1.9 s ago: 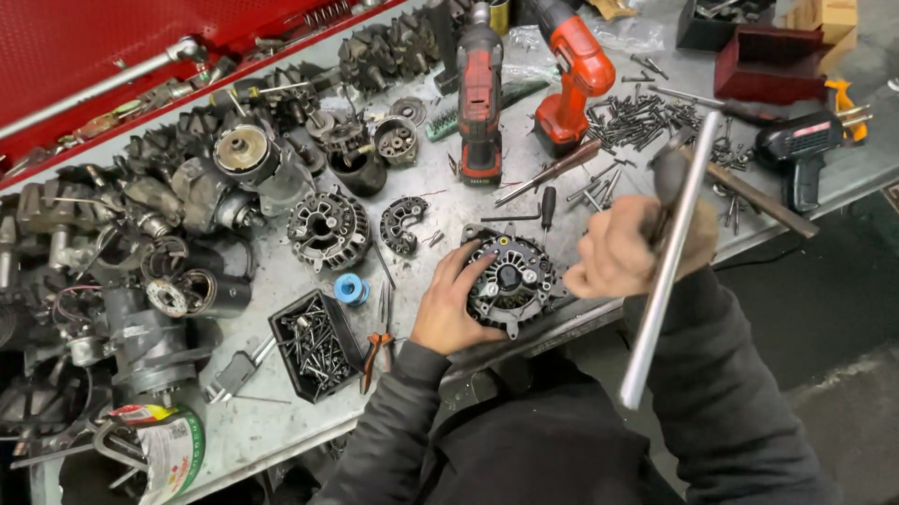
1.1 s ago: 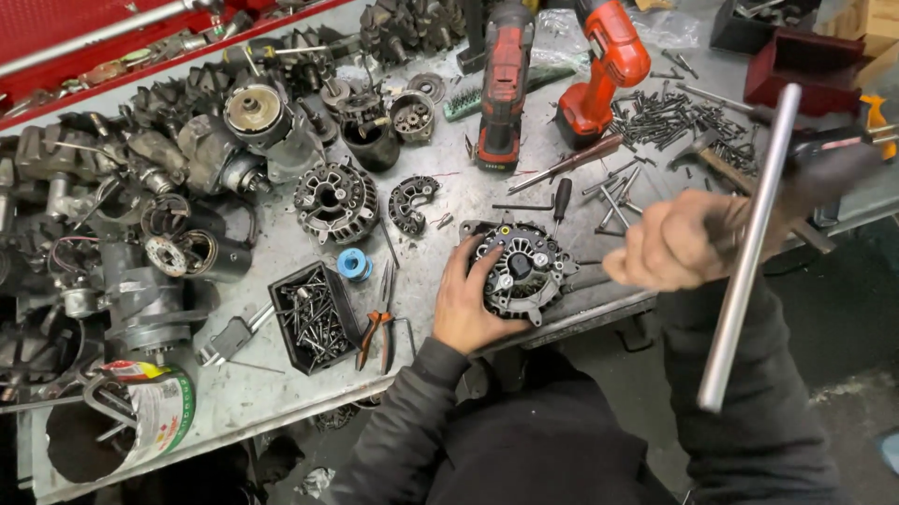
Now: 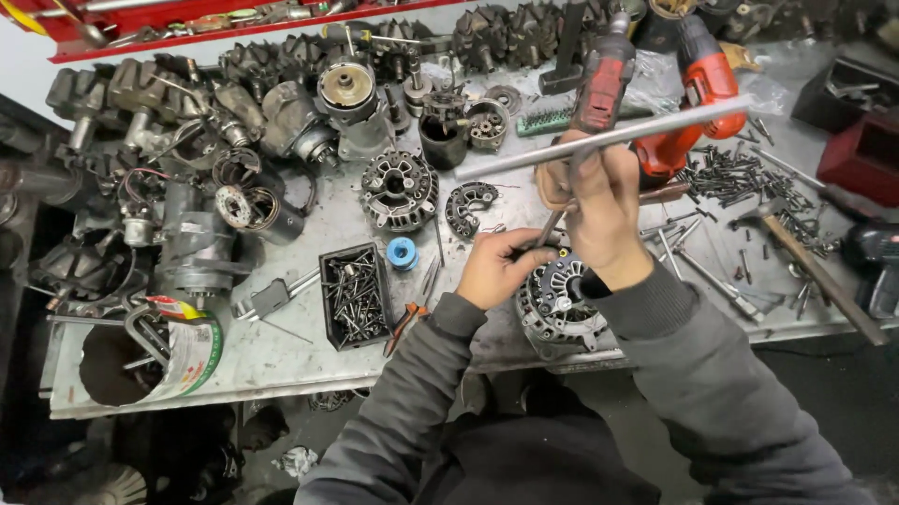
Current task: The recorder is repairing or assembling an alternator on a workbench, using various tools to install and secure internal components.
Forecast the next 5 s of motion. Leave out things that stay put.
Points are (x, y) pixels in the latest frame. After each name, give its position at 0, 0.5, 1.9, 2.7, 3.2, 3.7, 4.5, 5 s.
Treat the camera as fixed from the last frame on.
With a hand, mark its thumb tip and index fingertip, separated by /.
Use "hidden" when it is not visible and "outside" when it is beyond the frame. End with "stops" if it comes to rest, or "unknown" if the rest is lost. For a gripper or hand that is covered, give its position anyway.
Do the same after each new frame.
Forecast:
long steel T-handle socket wrench: (579, 171) (609, 196) (595, 187) (585, 175) (581, 175) (597, 159) (594, 162) (634, 148)
left hand: (552, 255)/(553, 237) (574, 256)/(553, 216) (571, 257)/(565, 204) (550, 242)/(559, 220) (553, 236)/(548, 213) (575, 228)/(554, 203) (569, 228)/(557, 217) (561, 254)/(563, 228)
right hand: (581, 157)/(564, 183) (563, 206)/(600, 187) (552, 205)/(567, 178) (536, 205)/(554, 174) (546, 207)/(565, 185) (571, 202)/(570, 181) (580, 195)/(582, 171) (583, 194)/(596, 171)

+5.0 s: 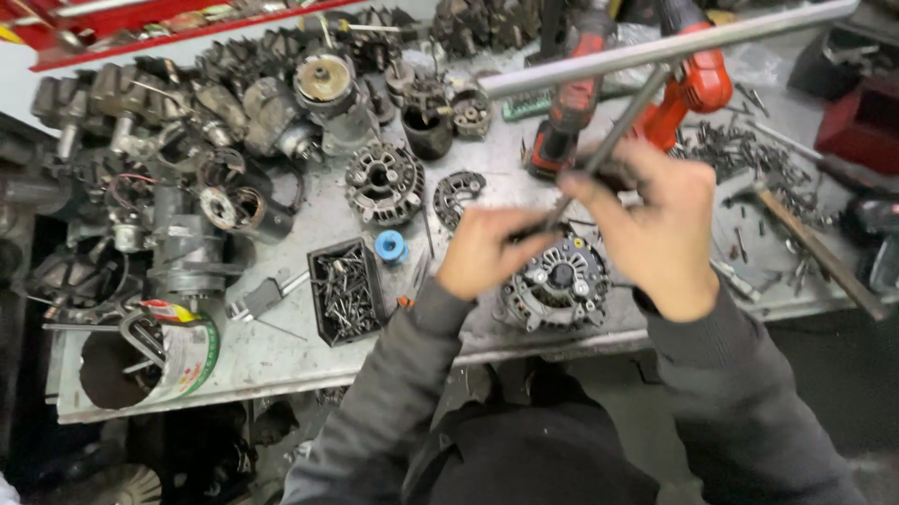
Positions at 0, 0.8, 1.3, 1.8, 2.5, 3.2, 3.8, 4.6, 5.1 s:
long steel T-handle socket wrench: (615, 135) (539, 213) (568, 221) (540, 181) (551, 213) (555, 190) (575, 239) (599, 227) (647, 245)
alternator with black rectifier on top: (553, 281) (534, 288) (537, 286) (534, 284) (530, 279) (541, 290) (549, 296) (536, 275) (544, 272)
left hand: (550, 246)/(550, 219) (527, 286)/(525, 262) (542, 280)/(525, 249) (527, 259)/(515, 243) (522, 272)/(527, 246) (538, 276)/(538, 238) (542, 335)/(536, 240) (545, 347)/(515, 264) (557, 338)/(543, 277)
right hand: (563, 186)/(575, 162) (523, 256)/(522, 227) (525, 256)/(531, 215) (514, 233)/(516, 203) (524, 240)/(539, 219) (548, 159)/(556, 204) (630, 167)/(574, 242) (619, 177)/(572, 200) (661, 236)/(665, 194)

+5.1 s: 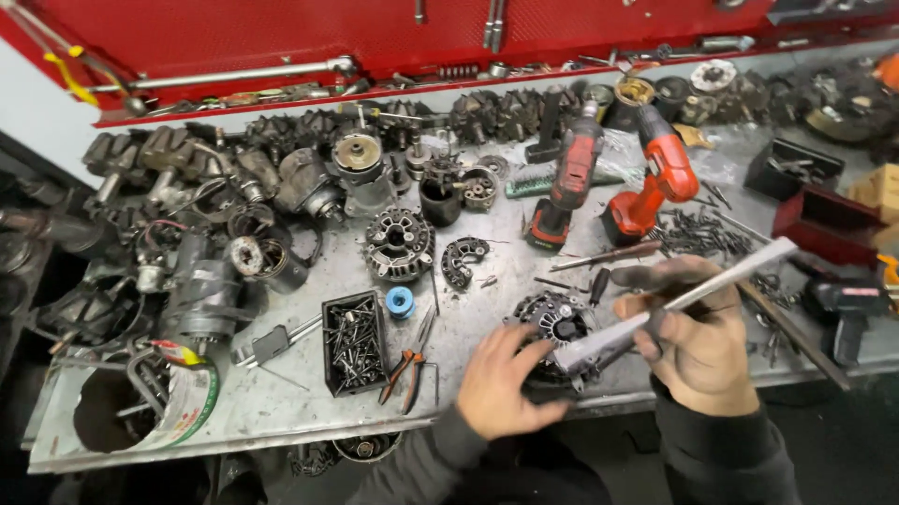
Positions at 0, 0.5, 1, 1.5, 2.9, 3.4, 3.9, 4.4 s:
long steel T-handle socket wrench: (652, 323) (679, 339) (662, 324) (667, 318) (640, 347) (673, 319) (677, 327) (718, 336)
left hand: (563, 406)/(552, 346) (610, 385)/(603, 356) (603, 384)/(601, 365) (606, 387)/(621, 350) (606, 386)/(606, 365) (578, 390)/(599, 337) (570, 396)/(572, 316) (560, 393)/(572, 323)
right hand: (664, 316)/(665, 281) (710, 334)/(682, 303) (704, 373)/(658, 330) (715, 387)/(665, 341) (688, 382)/(654, 312) (636, 320)/(634, 335) (670, 310)/(663, 330) (676, 336)/(673, 323)

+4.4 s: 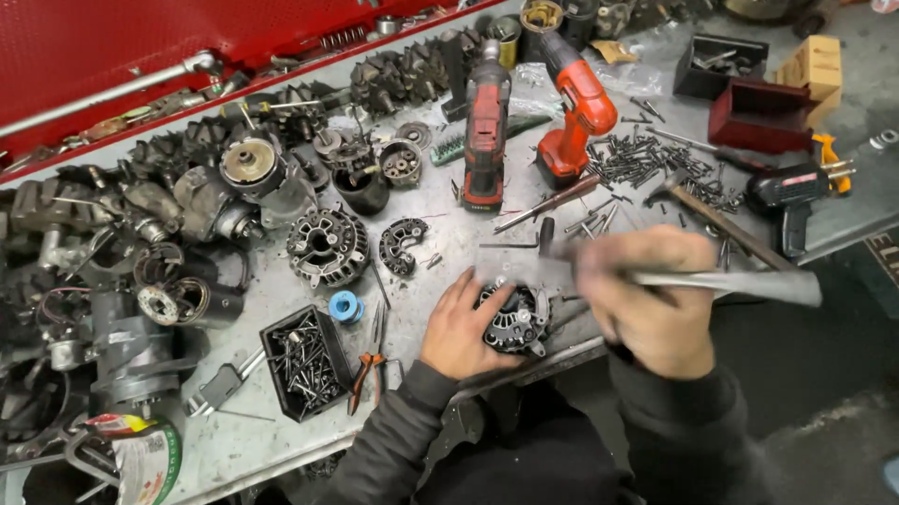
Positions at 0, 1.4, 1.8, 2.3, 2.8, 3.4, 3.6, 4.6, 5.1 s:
long steel T-handle socket wrench: (632, 281) (640, 254) (593, 352) (640, 336) (585, 310) (609, 290) (646, 259) (565, 291) (530, 244)
left hand: (516, 353)/(511, 281) (502, 342)/(488, 308) (506, 342)/(487, 306) (493, 373)/(486, 287) (482, 364)/(491, 285) (512, 374)/(483, 290) (505, 371)/(479, 289) (467, 363)/(476, 293) (491, 368)/(455, 295)
right hand: (590, 291)/(585, 277) (765, 221)/(646, 232) (580, 339)/(594, 335) (666, 340)/(632, 267) (558, 300)/(559, 303) (627, 336)/(592, 293) (702, 340)/(664, 284) (605, 339)/(548, 291) unknown

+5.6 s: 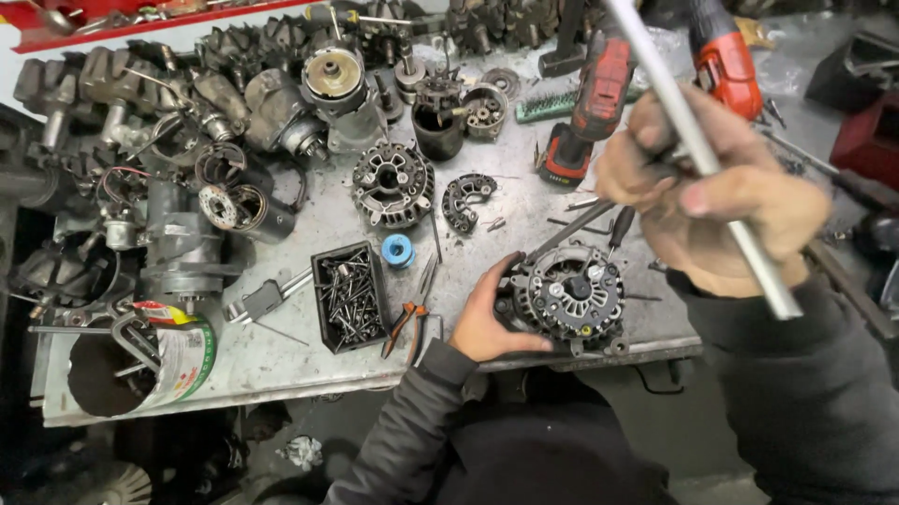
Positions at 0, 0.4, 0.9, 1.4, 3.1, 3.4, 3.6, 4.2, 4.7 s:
long steel T-handle socket wrench: (660, 180) (633, 174) (592, 210) (605, 200) (662, 187) (671, 221) (641, 189) (649, 191) (612, 183)
left hand: (547, 347)/(516, 253) (558, 287)/(547, 230) (557, 264)/(563, 256) (557, 258)/(562, 244) (574, 257)/(583, 248) (589, 259)/(595, 239) (583, 251)/(590, 238) (588, 269)/(594, 213) (566, 258)/(568, 226)
right hand: (688, 205)/(662, 155) (639, 171)/(617, 158) (590, 192)/(605, 202) (686, 171)/(633, 212) (643, 189)/(640, 133) unknown

